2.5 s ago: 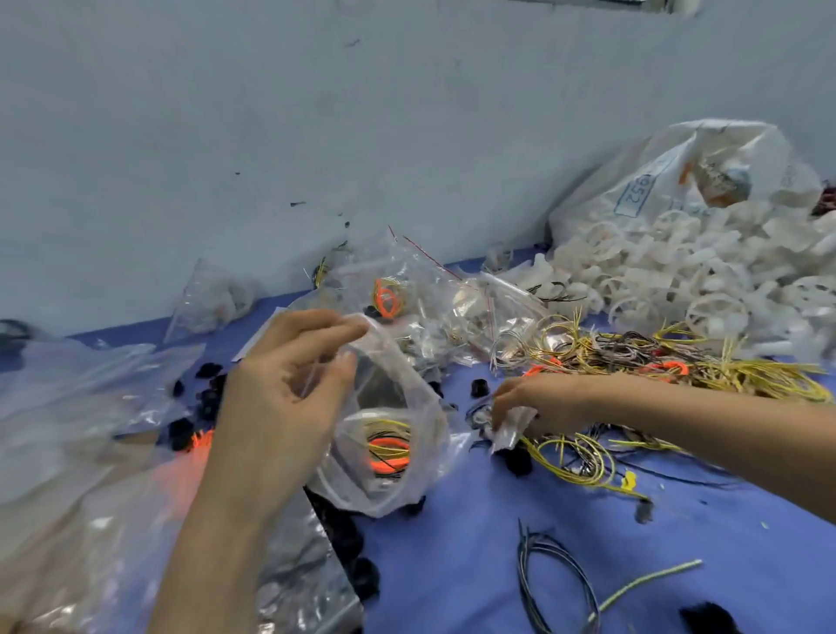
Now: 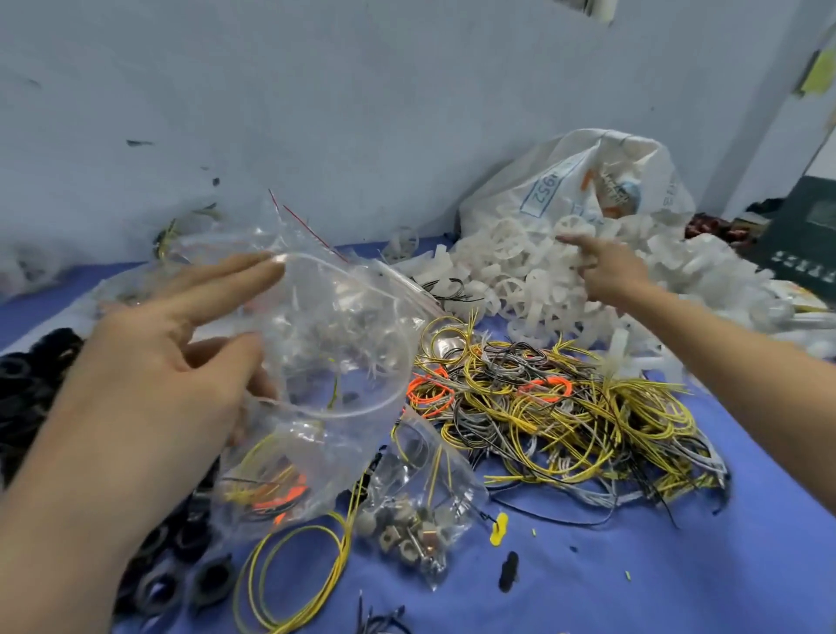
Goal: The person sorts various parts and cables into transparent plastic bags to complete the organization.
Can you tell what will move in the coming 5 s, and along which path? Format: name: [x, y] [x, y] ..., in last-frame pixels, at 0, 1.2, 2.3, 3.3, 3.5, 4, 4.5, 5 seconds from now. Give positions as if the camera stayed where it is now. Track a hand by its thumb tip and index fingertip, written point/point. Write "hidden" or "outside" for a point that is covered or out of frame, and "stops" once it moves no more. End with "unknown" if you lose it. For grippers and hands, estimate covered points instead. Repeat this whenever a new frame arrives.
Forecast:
clear zip bag of parts: [313, 399] [280, 450] [301, 465] [259, 457] [271, 459] [290, 464] [290, 471] [279, 479]
white plastic spoked wheel: hidden [367, 279] [318, 444] [244, 503] [259, 503] [282, 505] [280, 505] [274, 513]
left hand: [267, 349]/[301, 248] [209, 407]/[263, 269] [236, 410]/[289, 264] [257, 377]/[296, 315] [267, 392]/[309, 277] [275, 377]/[265, 388] [272, 377]/[268, 401] [270, 383]/[265, 414]
right hand: [589, 265]/[560, 242] [341, 243]/[303, 277] [311, 363]/[302, 279] [213, 390]/[188, 277] [289, 380]/[272, 366] [296, 372]/[297, 367] [277, 373]/[269, 377] [282, 387]/[271, 389]

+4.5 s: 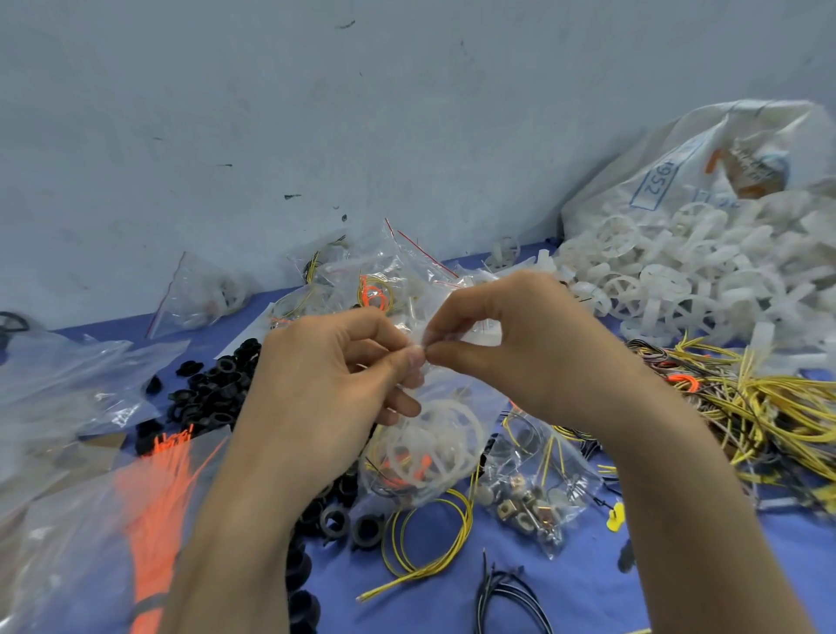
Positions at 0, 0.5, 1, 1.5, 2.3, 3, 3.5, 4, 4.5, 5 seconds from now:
clear zip bag of parts: [434, 421] [427, 424] [428, 427] [419, 431] [421, 435] [426, 438] [417, 444] [422, 447] [425, 440] [417, 438]
white plastic spoked wheel: [428, 444] [426, 447] [424, 450] [418, 453] [418, 456] [423, 459] [419, 462] [421, 464] [421, 462] [412, 462]
left hand: [416, 354]/[417, 369] [417, 357]/[417, 376] [429, 361]/[418, 375] [423, 369]/[414, 366] [417, 373]/[412, 374] [435, 374]/[415, 387] [424, 384]/[413, 387] [434, 387]/[420, 397] [435, 373]/[418, 382] [427, 378]/[405, 386]
right hand: [421, 350]/[416, 352] [426, 360]/[420, 359] [444, 361]/[447, 361] [422, 366]/[419, 372] [435, 366]/[423, 368] [442, 366]/[452, 368] [433, 381]/[445, 380] [439, 373]/[441, 374] [436, 355]/[441, 357] [440, 359]/[450, 354]

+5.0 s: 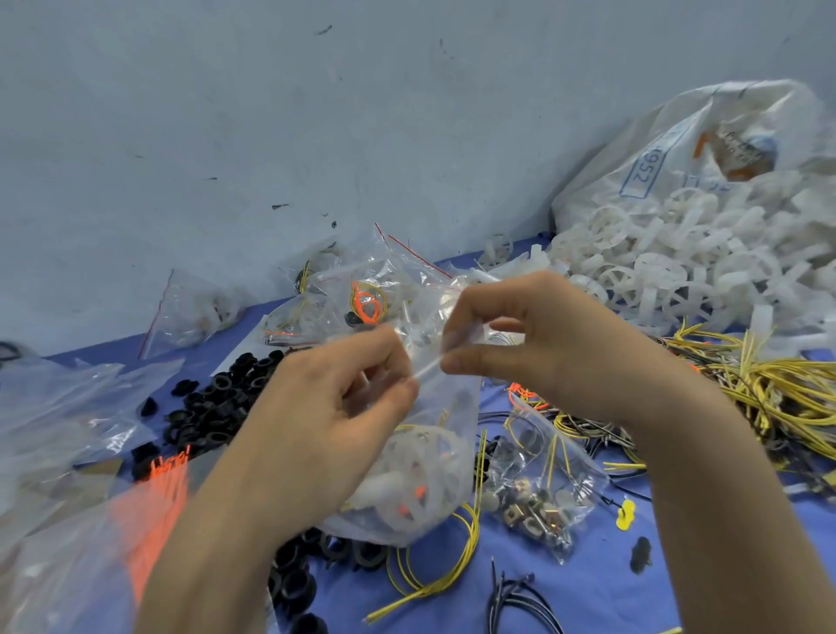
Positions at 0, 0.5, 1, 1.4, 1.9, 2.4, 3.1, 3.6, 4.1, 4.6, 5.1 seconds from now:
clear zip bag of parts: [413, 451] [414, 446] [413, 445] [415, 439] [426, 438] [430, 458] [421, 443] [371, 429] [405, 319] [386, 328] [369, 266]
small packet of metal hardware: hidden hidden hidden hidden hidden hidden hidden [391, 524] [420, 407] [398, 425] hidden
white plastic spoked wheel: [409, 476] [406, 474] [410, 473] [413, 469] [415, 471] [418, 489] [422, 502] [387, 469] [412, 349] [395, 346] [363, 277]
left hand: [420, 388]/[398, 398] [427, 391]/[379, 407] [428, 387]/[354, 407] [436, 386]/[347, 414] [424, 369]/[354, 405] [428, 367]/[372, 407] [363, 353]/[270, 402] [218, 346]/[266, 368] [401, 395]/[347, 312] [373, 399]/[323, 297] [280, 458]/[252, 405]
right hand: [433, 367]/[442, 361] [453, 364]/[472, 356] [479, 350]/[483, 346] [481, 327]/[498, 322] [437, 354]/[421, 315] [406, 376]/[442, 370] [483, 274]/[529, 330] [398, 419]/[387, 431] [452, 271]/[430, 287] [411, 358]/[421, 311] unknown

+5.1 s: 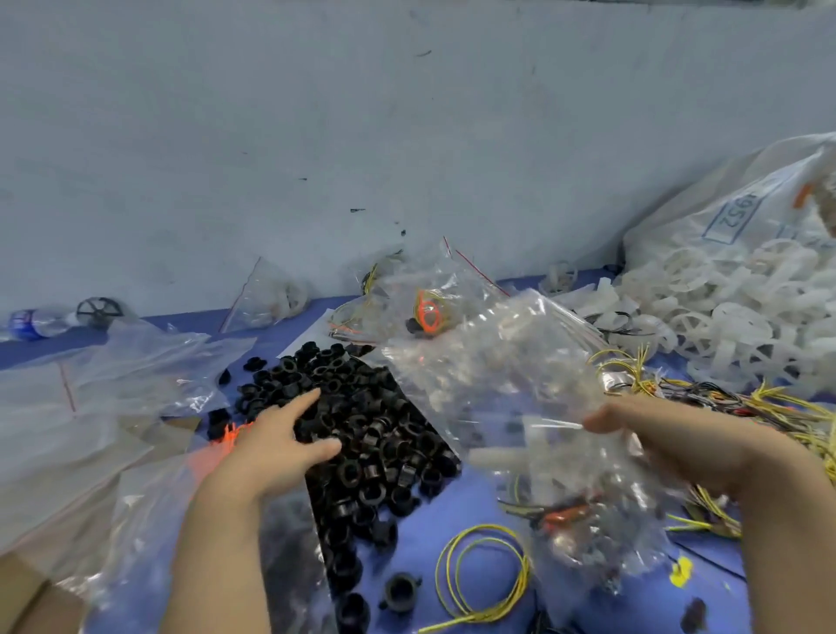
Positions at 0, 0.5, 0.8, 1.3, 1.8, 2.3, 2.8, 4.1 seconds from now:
clear zip bag of parts: [446, 279] [442, 218] [309, 277] stops
white plastic spoked wheel: [447, 290] [427, 226] hidden hidden hidden hidden hidden hidden
clear zip bag with red stripe: [202, 543] [202, 543] [204, 535] [380, 506] [387, 478] [394, 465] [402, 465] [537, 462]
black plastic cap: hidden hidden hidden [456, 436] [491, 419] [480, 412] [489, 402] [496, 399]
left hand: [344, 445]/[323, 391] [323, 483]/[323, 430] [280, 473]/[302, 415] [324, 368]/[315, 320] [527, 438]/[488, 414] [455, 409]/[445, 362] [480, 418]/[478, 338] [499, 439]/[465, 362]

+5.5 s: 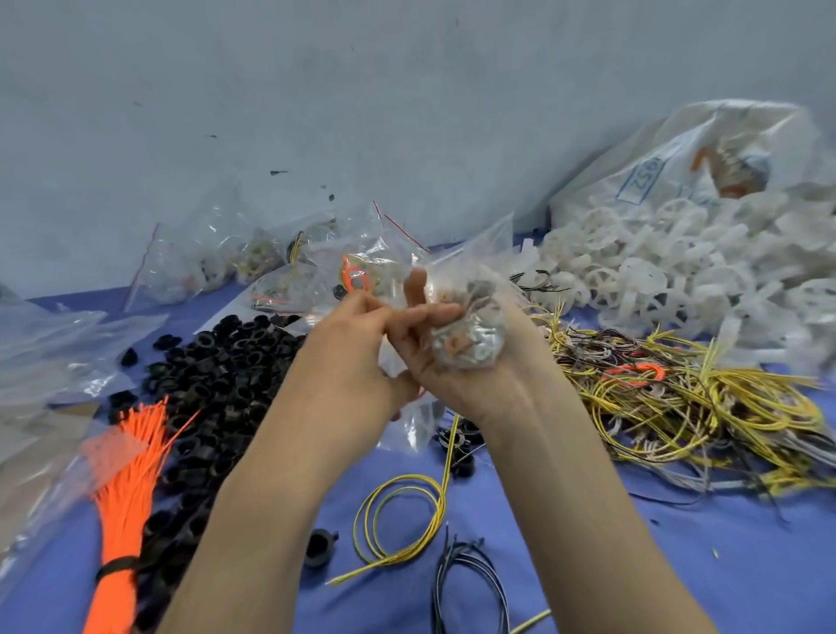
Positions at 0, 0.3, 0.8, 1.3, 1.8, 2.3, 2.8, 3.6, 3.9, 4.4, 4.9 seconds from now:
clear zip bag with red stripe: [411, 386] [424, 335] [415, 334] [297, 304] [320, 309] [357, 326] [364, 323] [348, 324] [362, 327] [354, 322] [359, 332]
small packet of metal nuts: [466, 320] [434, 331] [435, 392] [309, 393] [324, 392] [348, 404] [354, 405] [343, 400] [350, 404] [348, 409] [350, 418]
bunch of coiled yellow, grey and black wires: hidden hidden hidden hidden hidden [475, 271] [567, 308] [542, 242] [625, 242] [678, 398] [759, 331]
left hand: [422, 373]/[447, 304] [397, 351]/[435, 272] [345, 313]/[359, 238] [259, 276]/[198, 183] [285, 290]/[230, 188] [332, 314]/[299, 221] [348, 312]/[317, 228] [333, 299]/[292, 218] [336, 305]/[301, 225] [311, 292]/[288, 202] [317, 304]/[305, 216]
right hand: [435, 268]/[424, 278] [415, 318]/[392, 288] [442, 269]/[384, 239] [479, 387]/[469, 388] [460, 327]/[443, 325] [491, 264]/[484, 266] [561, 307]/[551, 314] [572, 254]/[562, 242] [605, 248]/[615, 241] [663, 367]/[627, 323] [766, 303]/[758, 268]

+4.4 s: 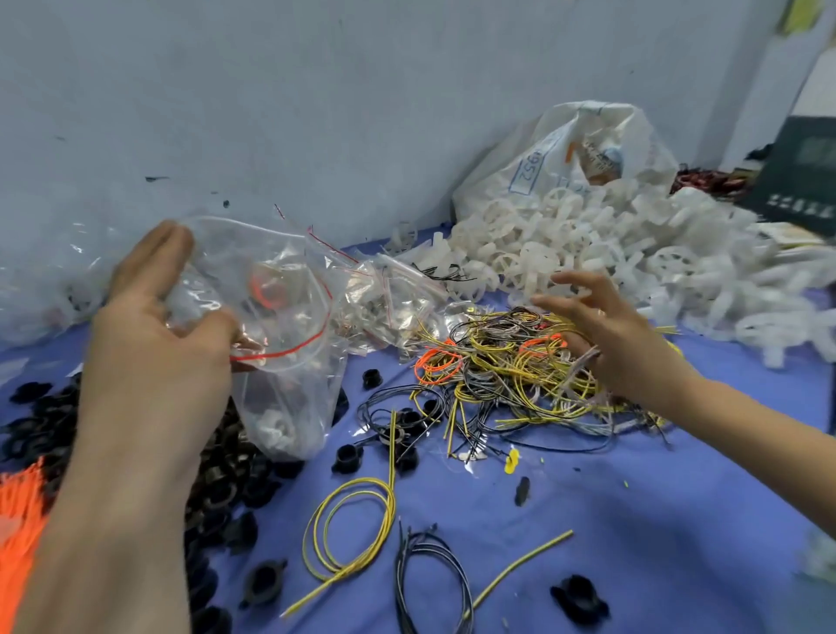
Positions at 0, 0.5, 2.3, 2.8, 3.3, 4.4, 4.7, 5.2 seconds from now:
clear zip bag with red stripe: [274, 333] [281, 343] [369, 376] [337, 342] [362, 358] [305, 343] [302, 343] [327, 335]
bunch of coiled yellow, grey and black wires: [581, 359] [633, 293] hidden hidden [333, 343] [324, 375] [319, 376] [331, 370]
left hand: [220, 307]/[177, 210] [229, 320]/[200, 224] [318, 357]/[342, 256] [398, 374]/[455, 282] [315, 339]/[330, 250] [236, 321]/[241, 325] [210, 323]/[221, 328] [250, 306]/[257, 313]
right hand: [566, 334]/[534, 300] [634, 269]/[626, 241] unknown

